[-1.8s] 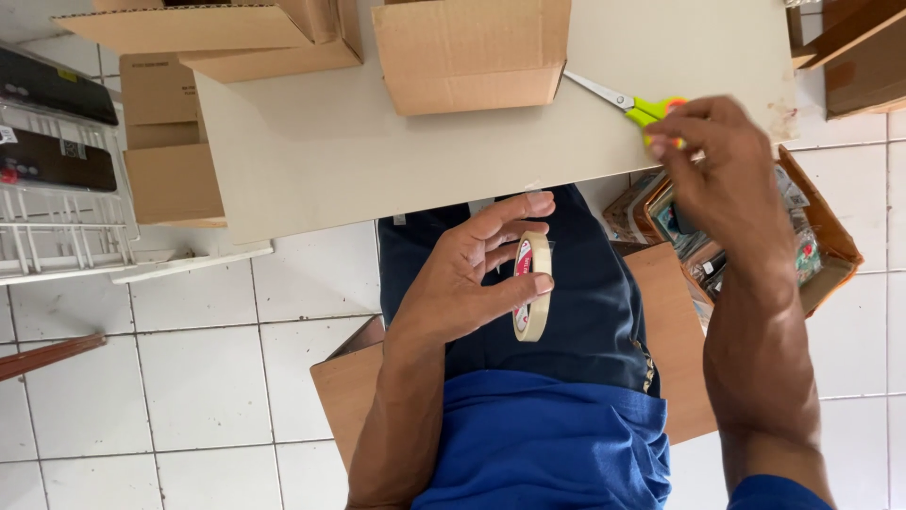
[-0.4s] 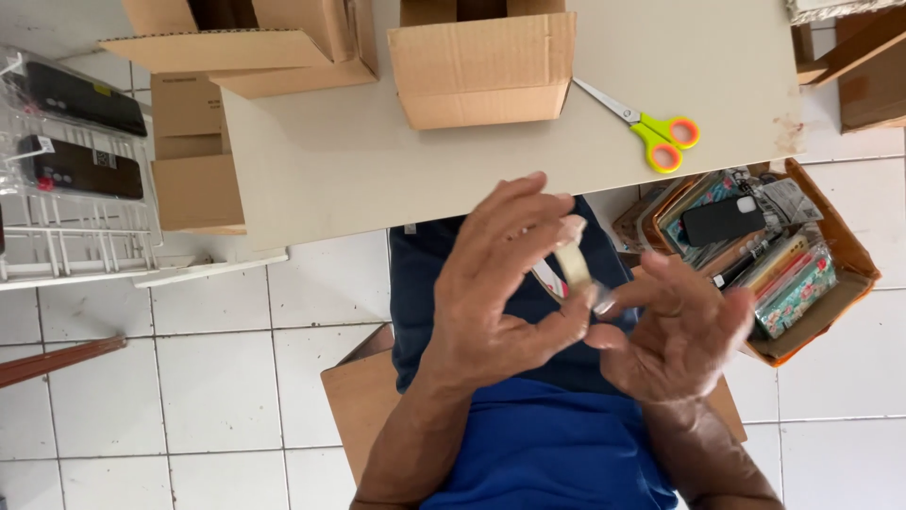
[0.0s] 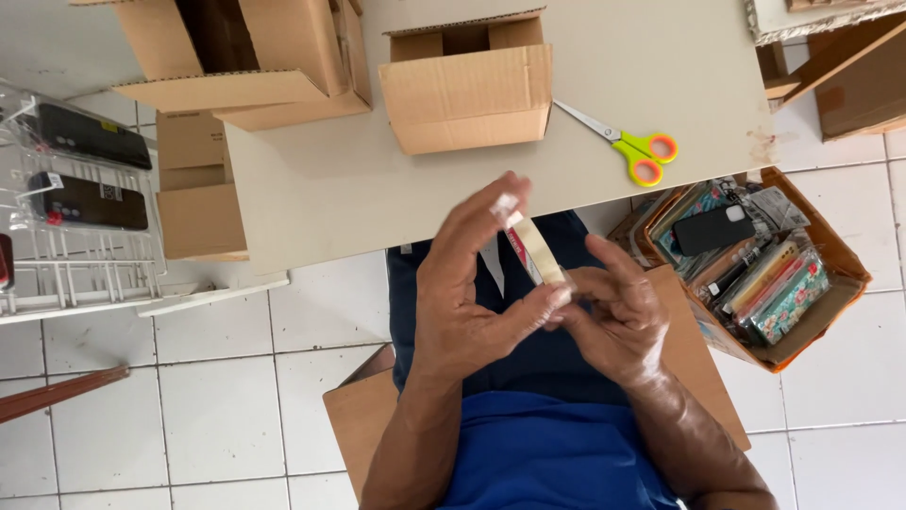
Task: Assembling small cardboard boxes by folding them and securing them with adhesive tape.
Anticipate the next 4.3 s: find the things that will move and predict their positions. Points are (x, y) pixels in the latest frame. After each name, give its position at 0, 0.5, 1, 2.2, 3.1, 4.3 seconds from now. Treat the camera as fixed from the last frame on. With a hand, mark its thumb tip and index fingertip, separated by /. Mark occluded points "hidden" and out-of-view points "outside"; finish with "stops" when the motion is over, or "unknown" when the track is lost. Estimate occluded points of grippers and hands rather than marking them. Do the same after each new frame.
roll of clear tape: (535, 255) (636, 87) (643, 83) stops
small cardboard box: (469, 85) (469, 85) (469, 85) (472, 79) (482, 68) (482, 73)
short strip of clear tape: (504, 208) (506, 213) (531, 242) (634, 172) (613, 166) (562, 64)
left hand: (565, 281)/(517, 200) (490, 334)/(524, 220) (438, 281)/(538, 251) (465, 99)/(449, 4) (486, 122)/(505, 57) (530, 82)/(532, 26)
right hand: (551, 316)/(597, 239) (633, 133)/(654, 68) (553, 277)/(559, 167) (635, 191)/(687, 137) (621, 165)/(647, 134) (587, 68)/(603, 46)

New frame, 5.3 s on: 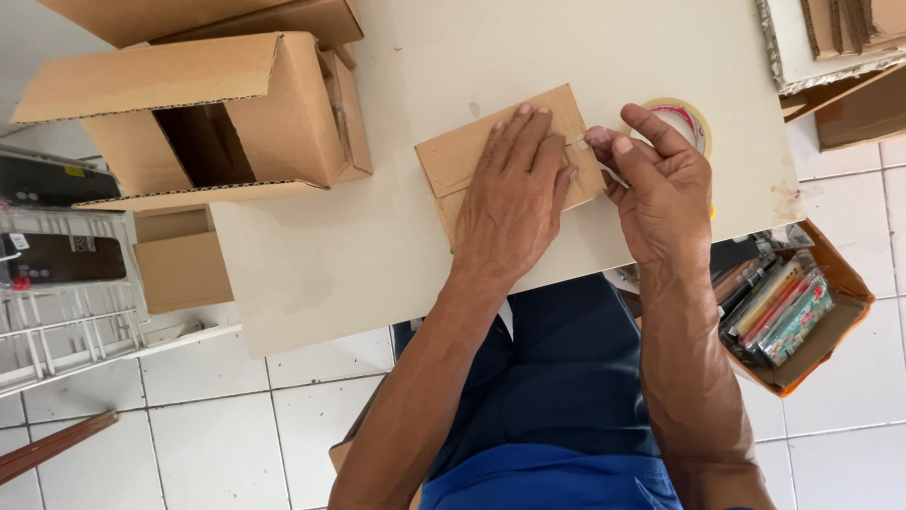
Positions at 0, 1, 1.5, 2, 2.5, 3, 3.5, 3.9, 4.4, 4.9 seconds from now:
small cardboard box: (510, 163) (507, 169) (504, 166) (508, 164) (506, 169) (512, 165) (518, 163) (530, 184) (509, 203) (502, 208)
short strip of clear tape: (583, 142) (536, 170) (513, 167) (514, 166) (515, 170) hidden hidden hidden hidden hidden
left hand: (572, 167)/(562, 137) (537, 208)/(530, 153) (540, 211)/(523, 174) (541, 215)/(523, 193) (541, 209)/(526, 189) (556, 225)/(525, 194) (546, 220)/(528, 184) (479, 187)/(461, 153) (501, 236)/(448, 170) (488, 250)/(448, 193)
right hand: (615, 145)/(625, 110) (550, 154)/(539, 107) (532, 160)/(505, 106) (526, 165)/(509, 132) (519, 163)/(533, 87) (534, 128)/(526, 90) (624, 65)/(568, 84) (750, 119)/(607, 68) (531, 247)/(530, 193) (559, 245)/(612, 174)

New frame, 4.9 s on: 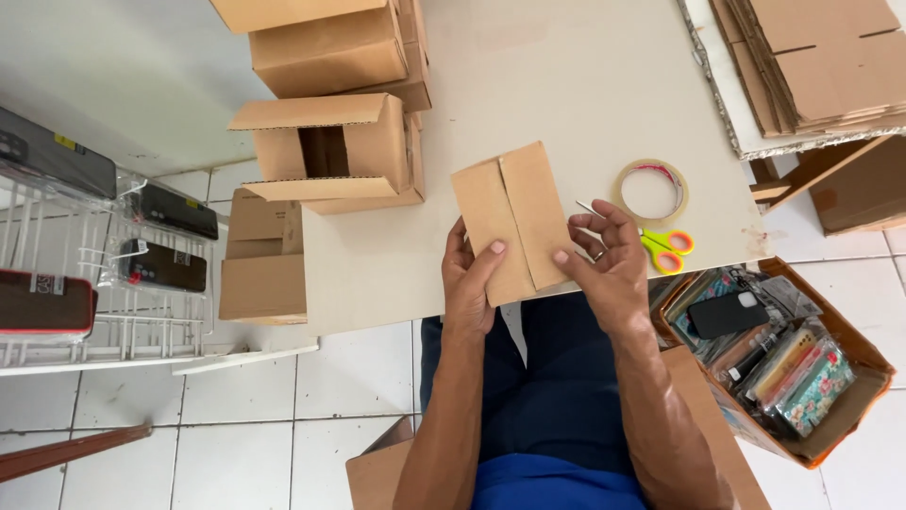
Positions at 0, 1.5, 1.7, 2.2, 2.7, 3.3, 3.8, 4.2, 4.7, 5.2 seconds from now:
small cardboard box: (514, 222) (505, 237) (480, 220) outside (377, 226) (408, 389) (455, 372) (471, 380) (484, 348) (520, 239)
short strip of clear tape: hidden hidden hidden hidden hidden hidden (457, 350) (477, 359) (484, 321) (510, 238)
left hand: (500, 244)/(475, 212) (432, 269)/(471, 235) (384, 282)/(429, 226) (421, 259)/(421, 244) (349, 278)/(334, 222) (328, 392)/(353, 367) (402, 418)/(416, 408) (421, 443)/(448, 404) (456, 400)/(463, 354) (530, 306)/(520, 264)
right hand: (557, 255)/(599, 205) (528, 310)/(579, 230) (511, 317)/(569, 208) (527, 85)/outside (436, 354)/(457, 338) (486, 419)/(486, 354) (527, 402)/(521, 379) (551, 407)/(536, 382) (559, 374)/(539, 347) (542, 259)/(537, 251)

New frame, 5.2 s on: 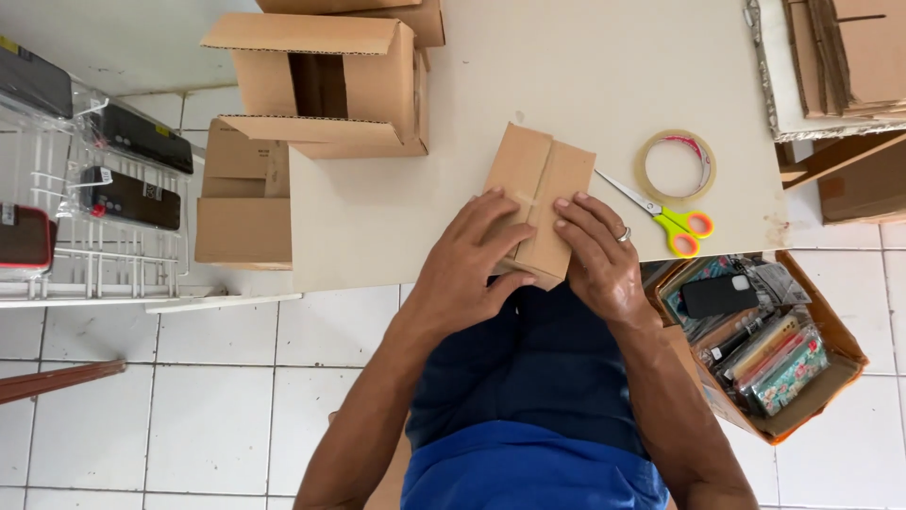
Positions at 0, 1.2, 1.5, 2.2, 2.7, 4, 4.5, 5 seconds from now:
small cardboard box: (535, 203) (524, 187) (522, 187) (528, 189) (522, 187) stops
left hand: (538, 278)/(533, 231) (556, 237)/(526, 195) (553, 236)/(528, 199) (557, 249)/(511, 189) (543, 239)/(521, 201) (552, 208)/(528, 202) (545, 194)/(533, 131) (547, 193)/(529, 138)
right hand: (557, 228)/(554, 218) (555, 199)/(562, 181) (552, 201)/(556, 187) (573, 197)/(568, 183) (571, 196)/(573, 189) (542, 114)/(530, 126) (550, 117)/(538, 126) (534, 123)/(539, 124)

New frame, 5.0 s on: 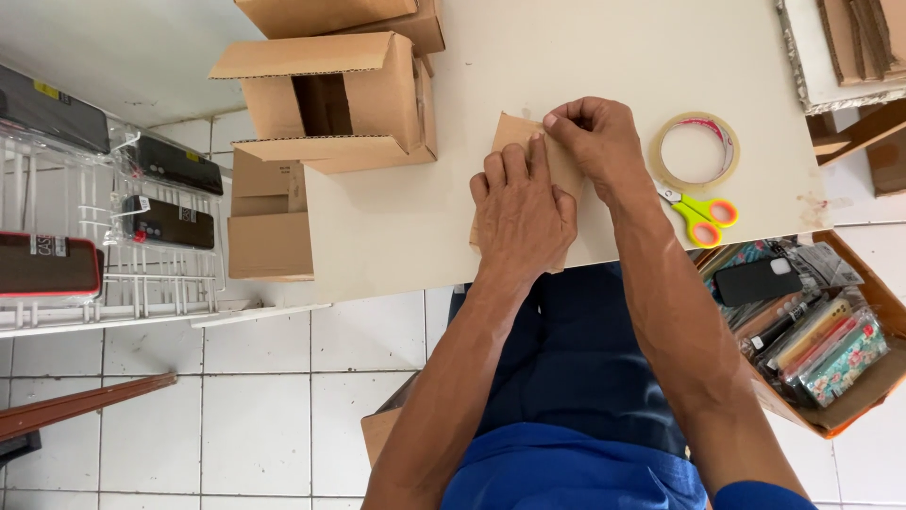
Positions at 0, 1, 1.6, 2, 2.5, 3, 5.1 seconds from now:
small cardboard box: (529, 184) (538, 197) (524, 194) (530, 173) (551, 205) (522, 243) hidden
left hand: (559, 193)/(537, 138) (542, 184)/(513, 122) (484, 207)/(465, 183) (487, 215)/(471, 179) (457, 276)/(482, 173) (551, 386)/(506, 221) unknown
right hand: (542, 122)/(547, 122) (597, 90)/(563, 107) (599, 158)/(589, 173) (588, 199)/(590, 164) (602, 297)/(614, 177) (583, 399)/(588, 208) unknown

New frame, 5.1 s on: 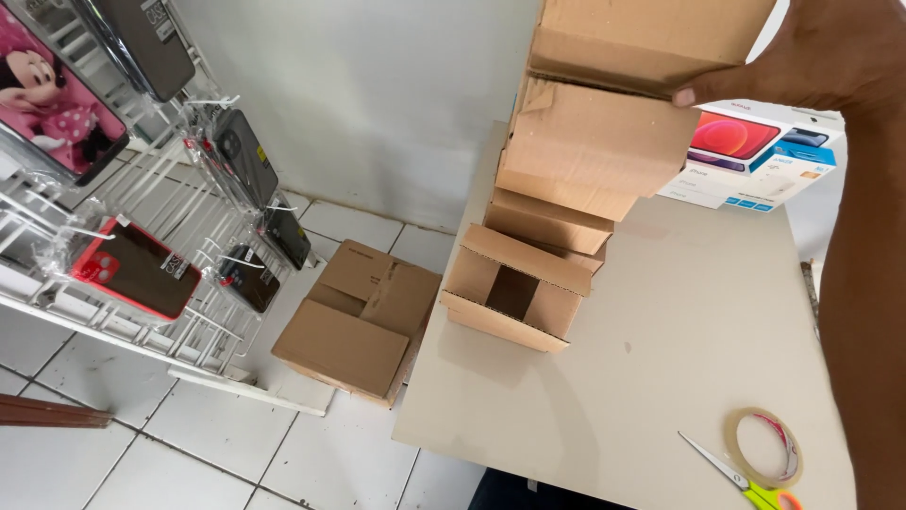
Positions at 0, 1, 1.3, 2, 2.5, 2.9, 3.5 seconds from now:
small cardboard box: (597, 144) (442, 451) (421, 494) (385, 468) stops

